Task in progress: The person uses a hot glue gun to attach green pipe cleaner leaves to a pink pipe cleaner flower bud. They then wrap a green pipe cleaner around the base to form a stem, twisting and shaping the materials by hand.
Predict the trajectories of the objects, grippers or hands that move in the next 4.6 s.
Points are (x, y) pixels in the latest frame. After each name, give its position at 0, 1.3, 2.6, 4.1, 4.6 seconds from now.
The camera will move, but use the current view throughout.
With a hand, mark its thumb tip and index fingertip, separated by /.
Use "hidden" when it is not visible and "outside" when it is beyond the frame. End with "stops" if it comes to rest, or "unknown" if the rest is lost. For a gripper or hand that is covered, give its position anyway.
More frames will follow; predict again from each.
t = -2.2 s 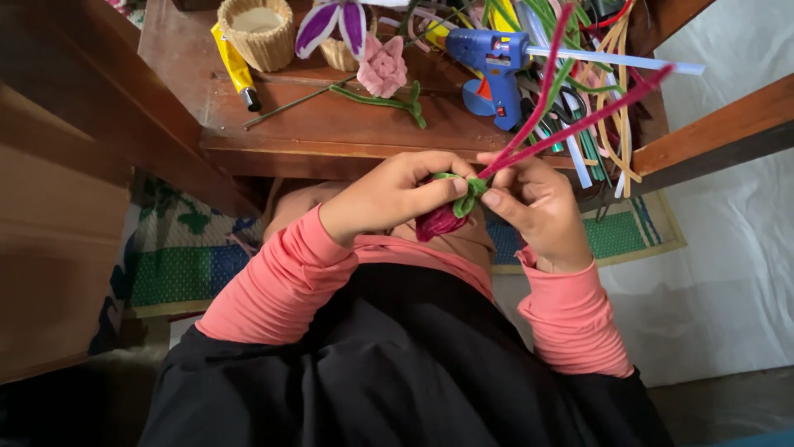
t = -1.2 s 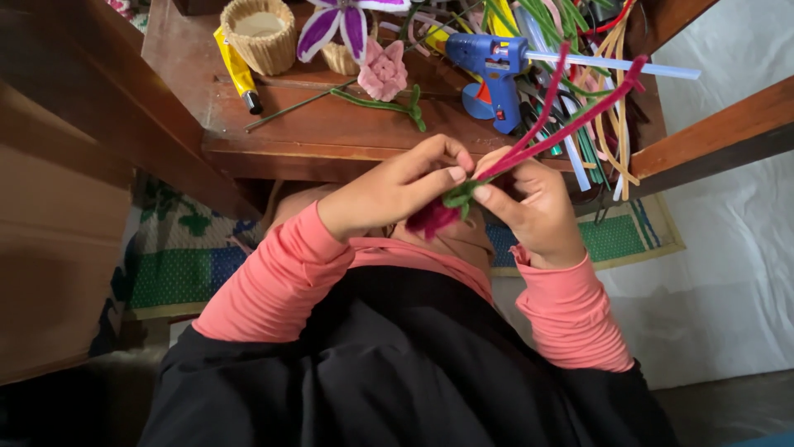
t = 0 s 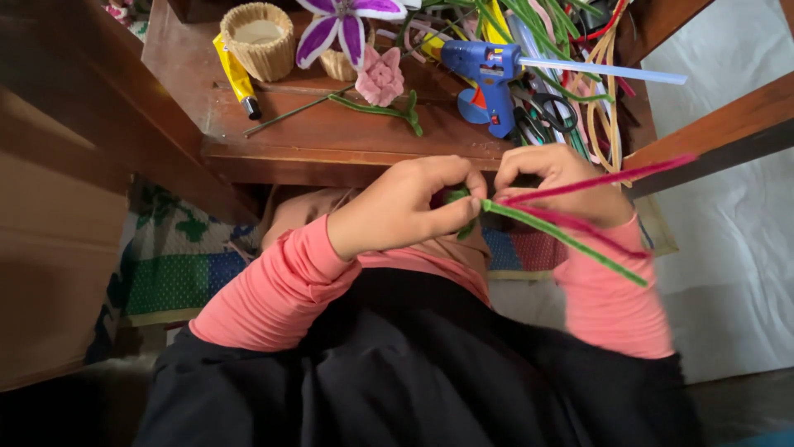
dark pink pipe cleaner rose with green sepals and stem: (469, 205) (472, 212) (500, 153) (494, 171) (495, 174)
left hand: (479, 205)/(476, 202) (471, 204)/(470, 198) (466, 185)/(465, 174) (467, 137)/(473, 129) (475, 169)/(473, 157)
right hand: (495, 195)/(502, 207) (500, 218)/(480, 220) (474, 176)/(470, 172) (484, 187)/(482, 186) (481, 188)/(481, 180)

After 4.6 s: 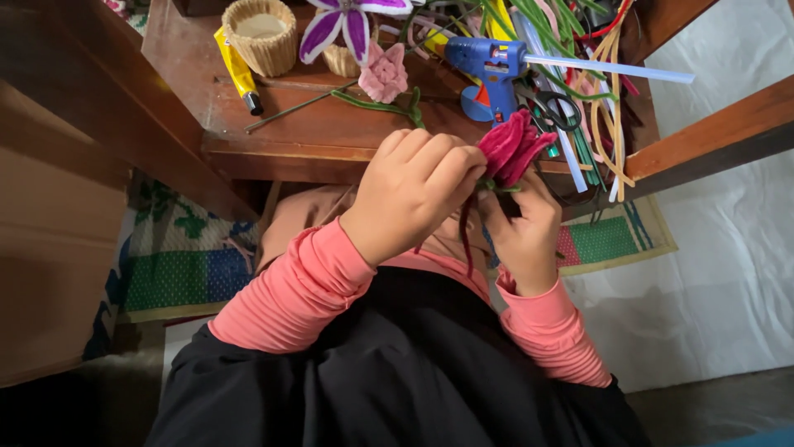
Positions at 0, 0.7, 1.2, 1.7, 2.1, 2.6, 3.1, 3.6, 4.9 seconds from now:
dark pink pipe cleaner rose with green sepals and stem: (499, 171) (479, 177) (465, 192) (470, 195) (470, 213) (471, 227) (459, 198) (465, 215) (477, 230)
left hand: (479, 166)/(478, 154) (484, 189)/(492, 113) (458, 183)/(475, 157) (479, 193)/(483, 179) (475, 194)/(484, 204) (476, 232)/(472, 229) (471, 196)/(474, 193) (479, 211)/(481, 210) (486, 233)/(480, 227)
right hand: (483, 185)/(484, 178) (483, 198)/(499, 205) (491, 176)/(494, 170) (496, 184)/(498, 182) (494, 203)/(497, 207) (501, 209)/(507, 211) (484, 228)/(495, 226) (487, 214)/(493, 208) (510, 191)/(516, 197)

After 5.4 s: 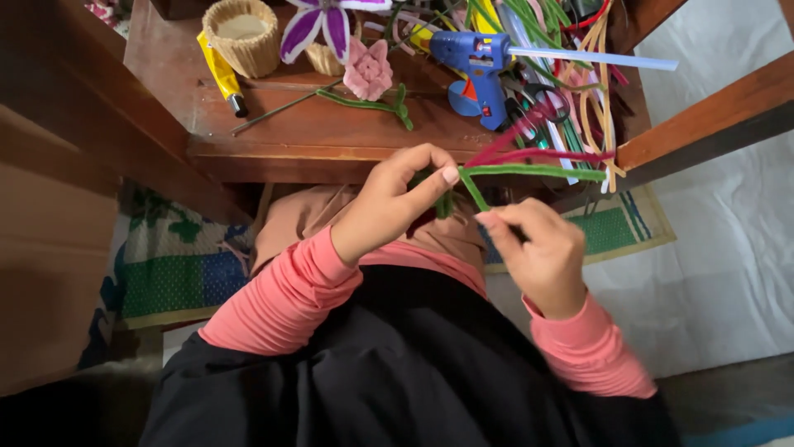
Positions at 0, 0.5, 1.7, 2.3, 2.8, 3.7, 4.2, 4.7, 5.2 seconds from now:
dark pink pipe cleaner rose with green sepals and stem: (444, 189) (455, 206) (463, 208) (450, 203) (448, 217) (456, 189) (470, 211) (498, 161) (478, 166)
left hand: (457, 175)/(461, 172) (468, 193)/(473, 193) (464, 208)/(466, 208) (468, 194)/(471, 193) (469, 206)/(471, 208) (466, 187)/(461, 187) (474, 205)/(461, 197) (451, 198)/(447, 171) (477, 189)/(477, 176)
right hand: (479, 216)/(488, 213) (478, 199)/(479, 191) (492, 193)/(510, 193) (474, 200)/(475, 197) (482, 199)/(479, 196) (474, 221)/(496, 230) (501, 191)/(475, 194) (489, 206)/(483, 207) (473, 194)/(469, 198)

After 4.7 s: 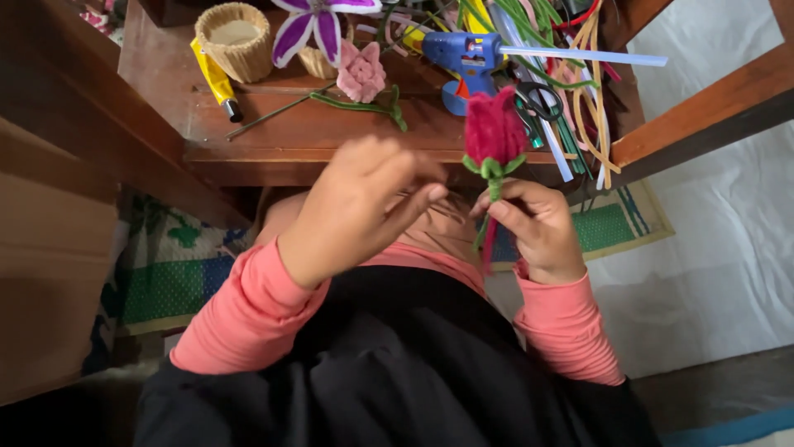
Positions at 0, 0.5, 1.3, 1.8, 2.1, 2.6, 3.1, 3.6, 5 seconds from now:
dark pink pipe cleaner rose with green sepals and stem: (494, 161) (473, 166) (497, 172) (515, 167) (511, 174) (496, 176) (488, 164) (463, 161) (423, 96)
left hand: (446, 198)/(442, 172) (472, 189)/(472, 176) (461, 195)/(469, 175) (486, 203)/(488, 176) (482, 195)/(482, 178) (469, 192)/(480, 172) (460, 193)/(466, 181) (452, 183)/(455, 165) (431, 139)/(425, 126)
right hand: (486, 205)/(480, 207) (468, 194)/(465, 199) (521, 199)/(536, 132) (549, 169)/(538, 110) (516, 195)/(560, 124) (496, 201)/(544, 126) (487, 186)/(532, 101) (531, 173)/(521, 101) (466, 196)/(464, 186)

